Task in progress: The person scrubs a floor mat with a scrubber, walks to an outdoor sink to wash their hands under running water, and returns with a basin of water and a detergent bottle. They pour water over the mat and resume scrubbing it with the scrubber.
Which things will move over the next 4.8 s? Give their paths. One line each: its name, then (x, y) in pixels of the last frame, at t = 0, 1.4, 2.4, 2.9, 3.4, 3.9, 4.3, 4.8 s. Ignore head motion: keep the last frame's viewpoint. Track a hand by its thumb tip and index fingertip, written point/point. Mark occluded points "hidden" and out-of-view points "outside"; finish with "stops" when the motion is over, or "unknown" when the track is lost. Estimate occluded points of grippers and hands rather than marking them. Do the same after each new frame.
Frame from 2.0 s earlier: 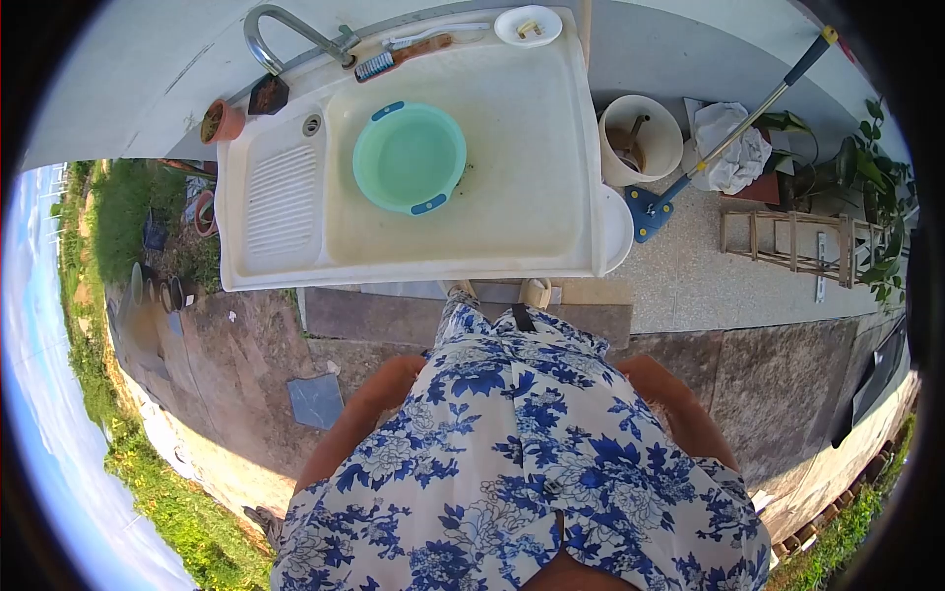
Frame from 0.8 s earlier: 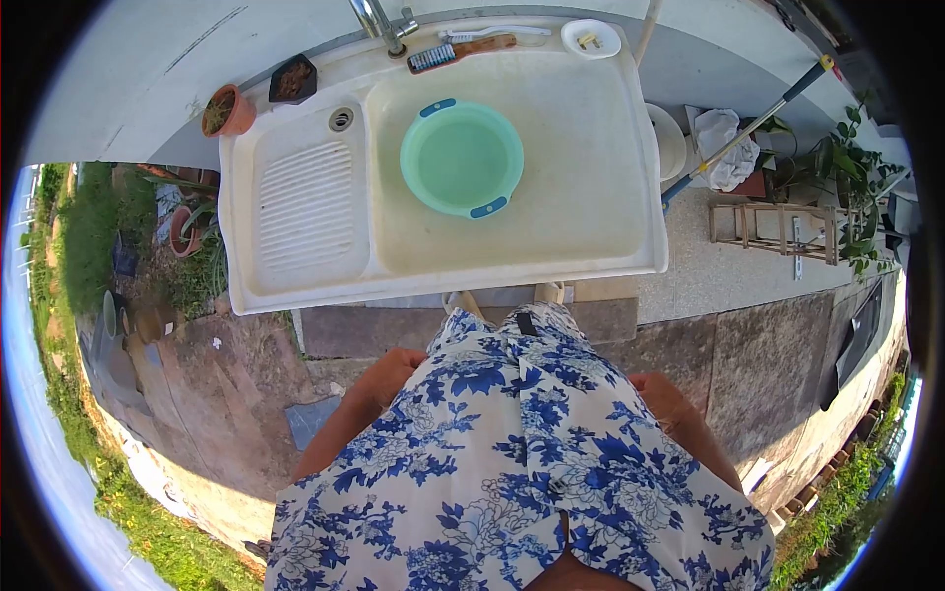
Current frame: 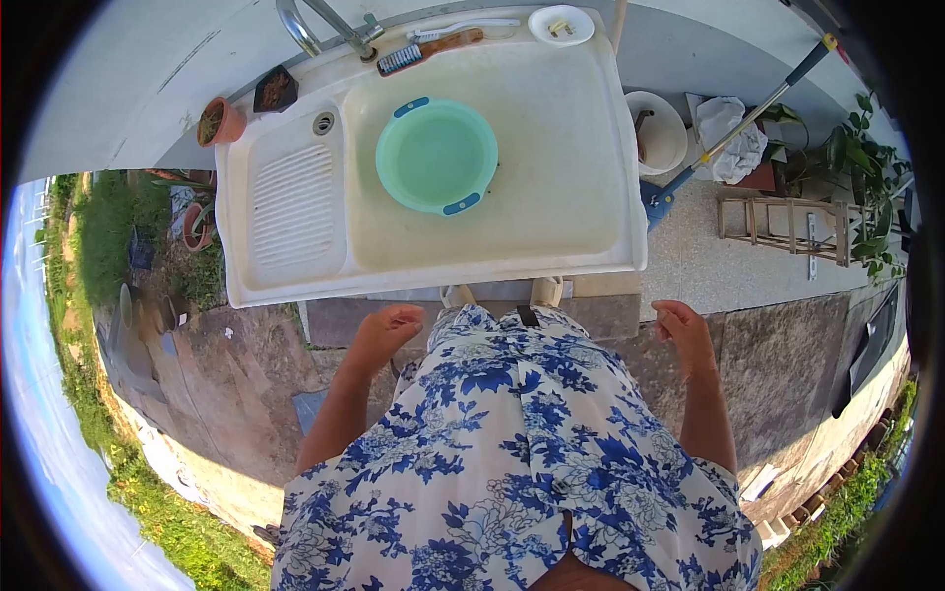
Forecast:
mint green plastic basin: (437, 157) (437, 158) (642, 176) (772, 272) (821, 345) (845, 352) (853, 345) (868, 340)
left hand: (417, 329)/(420, 314) (411, 190)/(410, 189) (608, 240)/(593, 206) (767, 304)/(762, 283) (824, 350)/(824, 337) (847, 368)/(847, 354) (855, 361)/(854, 349) (871, 353)/(870, 343)
right hand: (657, 320)/(650, 316) (526, 461)/(527, 460) (638, 497)/(634, 495) (650, 485)/(645, 481) (656, 484)/(647, 480) (790, 508)/(789, 501) unknown

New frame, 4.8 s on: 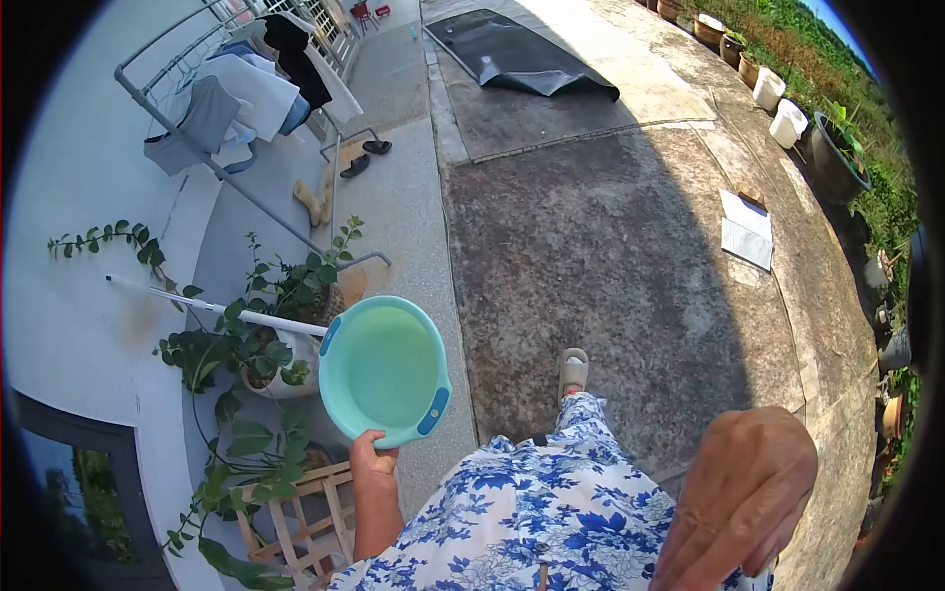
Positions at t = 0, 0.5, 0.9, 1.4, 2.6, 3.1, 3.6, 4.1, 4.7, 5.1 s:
mint green plastic basin: (384, 371) (393, 232) (388, 141) (382, 88) (368, 39) (358, 29) (358, 15) (361, 8) outside outside
left hand: (378, 437)/(370, 424) (388, 270)/(379, 273) (377, 162)/(374, 166) (377, 97)/(373, 105) (364, 41)/(361, 46) (352, 30)/(351, 34) (352, 16)/(351, 20) (353, 10)/(353, 12) outside outside
right hand: (807, 538)/(745, 567) (623, 151)/(621, 150) (615, 235)/(618, 240) (569, 121)/(574, 124) (478, 37)/(482, 38) (440, 31)/(442, 33) (430, 28)/(432, 29) (414, 10)/(416, 11) (410, 3)/(412, 4) outside

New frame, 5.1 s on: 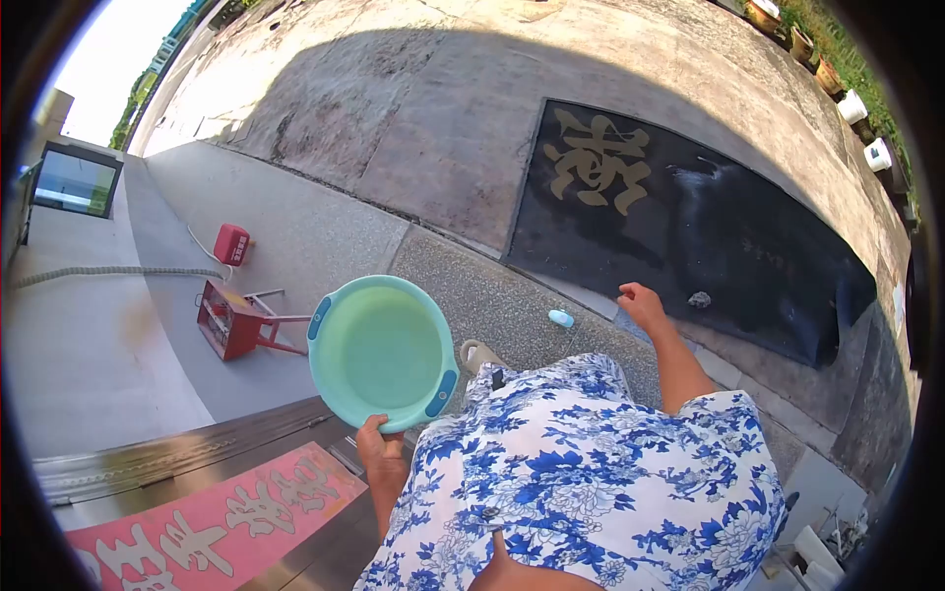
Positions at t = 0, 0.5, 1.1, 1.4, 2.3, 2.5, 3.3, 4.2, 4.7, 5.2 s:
mint green plastic basin: (382, 353) (353, 189) (435, 89) (452, 79) (492, 73) (512, 79) (532, 96) (552, 125) (567, 160) (581, 186)
left hand: (382, 420)/(375, 409) (329, 252)/(327, 239) (388, 101)/(395, 98) (404, 77)/(415, 76) (447, 74)/(453, 74) (470, 72)/(479, 72) (502, 91)/(506, 91) (524, 123)/(526, 124) (543, 148)/(546, 148) (559, 169)/(563, 170)
right hand: (619, 306)/(622, 296) (568, 347)/(572, 347) (476, 274)/(485, 280) (434, 270)/(441, 279) (403, 274)/(401, 282) (409, 262)/(407, 271) (424, 161)/(422, 164) (464, 196)/(462, 195) (576, 295)/(582, 299) (578, 352)/(576, 354)

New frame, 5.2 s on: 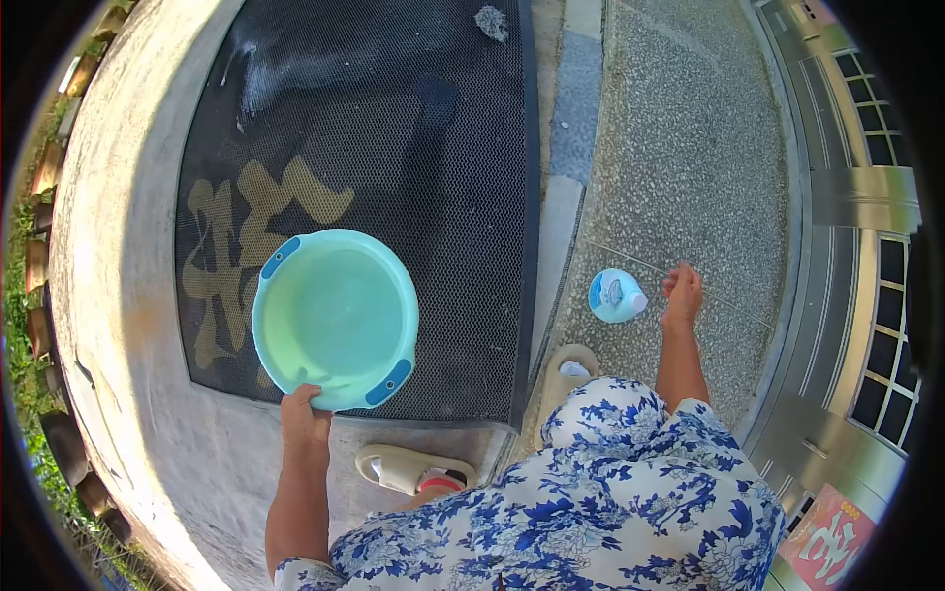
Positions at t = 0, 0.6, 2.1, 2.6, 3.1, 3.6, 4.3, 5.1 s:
mint green plastic basin: (335, 319) (319, 332) (215, 427) (203, 401) (242, 375) (224, 386) (281, 459) (311, 479)
light blue detergent bottle: (616, 295) (616, 295) (616, 295) (616, 295) (615, 294) (613, 296) (612, 295) (494, 300)
white bottle cap: (638, 301) (638, 301) (638, 301) (638, 301) (639, 299) (637, 300) (637, 295) (502, 287)
left hand: (313, 387)/(311, 368) (299, 388)/(297, 381) (221, 460)/(221, 456) (212, 435)/(212, 432) (235, 423)/(236, 416) (231, 434)/(230, 425) (302, 504)/(296, 498) (337, 513)/(322, 515)
right hand: (682, 264)/(678, 264) (659, 302)/(654, 307) (651, 303)/(649, 304) (646, 307)/(645, 307) (614, 331)/(626, 302) (606, 324)/(622, 299) (611, 303)/(627, 288) (522, 310)/(516, 275)

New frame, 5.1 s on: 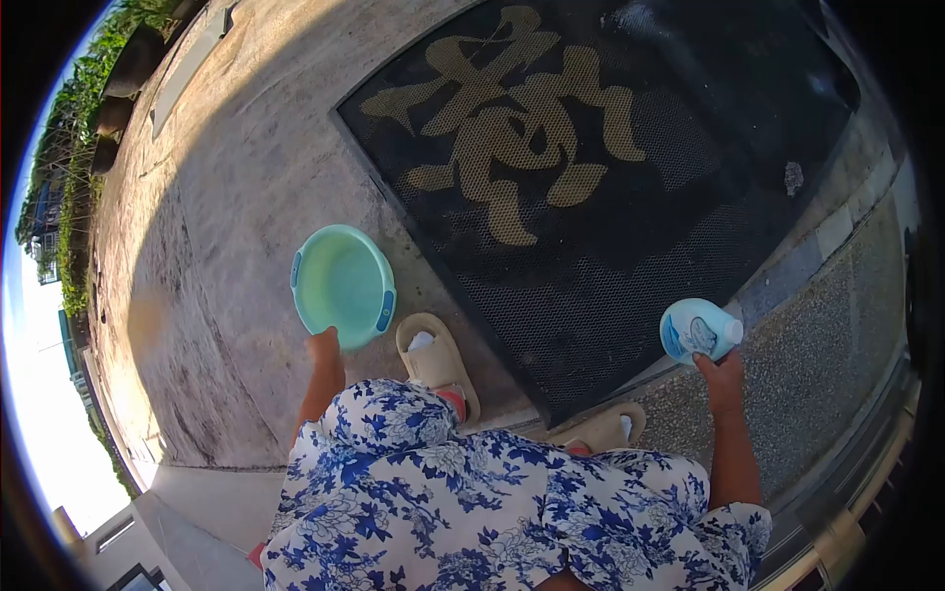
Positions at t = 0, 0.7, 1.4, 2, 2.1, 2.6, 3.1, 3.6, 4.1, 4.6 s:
light blue detergent bottle: (697, 331) (657, 293) (644, 281) (588, 301) (585, 298) (573, 304) (577, 304) (567, 306) (543, 274) (527, 243)
white bottle cap: (732, 331) (701, 271) (688, 287) (646, 310) (642, 304) (646, 318) (645, 318) (629, 319) (680, 292) (677, 295)
left hand: (332, 336)/(314, 323) (646, 331)/(651, 279) (617, 300)/(625, 258) (561, 335)/(573, 288) (559, 334)/(570, 286) (547, 332)/(560, 285) (552, 332)/(565, 288) (543, 329)/(553, 286) (525, 309)/(523, 269) (510, 276)/(498, 238)
right hand: (698, 355)/(709, 331) (682, 328)/(676, 278) (693, 282)/(693, 279) (653, 320)/(660, 288) (641, 319)/(649, 292) (640, 336)/(643, 312) (642, 331)/(647, 313) (624, 337)/(630, 316) (671, 302)/(684, 282) (669, 304)/(681, 287)

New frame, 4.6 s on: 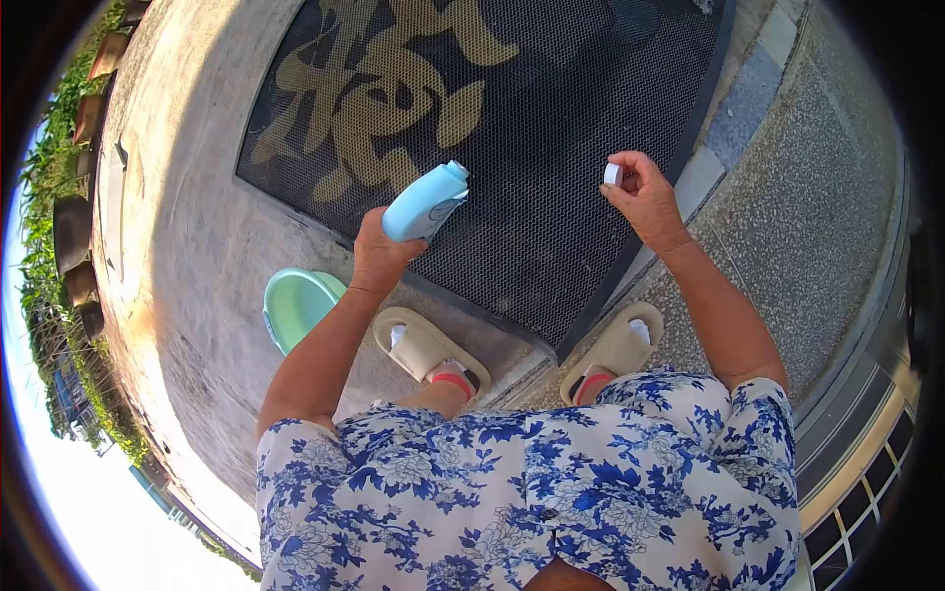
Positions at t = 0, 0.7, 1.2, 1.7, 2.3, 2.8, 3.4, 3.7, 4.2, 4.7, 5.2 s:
light blue detergent bottle: (425, 204) (390, 179) (486, 181) (549, 181) (585, 169) (599, 190) (603, 205) (602, 198) (682, 217) (764, 252) (771, 215)
white bottle cap: (613, 174) (616, 177) (582, 138) (622, 156) (678, 154) (683, 176) (684, 186) (681, 180) (720, 216) (782, 274) hidden
left hand: (422, 246)/(395, 216) (399, 221)/(372, 192) (487, 233)/(467, 172) (528, 221)/(518, 164) (591, 210)/(583, 160) (603, 228)/(595, 182) (615, 245)/(608, 198) (611, 234)/(602, 190) (635, 253)/(624, 172) (563, 155)/(535, 93) (570, 121)/(529, 66)
right hand: (606, 189)/(612, 164) (609, 188)/(616, 167) (577, 170)/(580, 117) (607, 169)/(617, 156) (675, 155)/(679, 146) (673, 185)/(681, 176) (677, 212)/(678, 175) (675, 193)/(683, 181) (712, 217)/(722, 204) (778, 267)/(787, 269) (752, 93)/(757, 85)

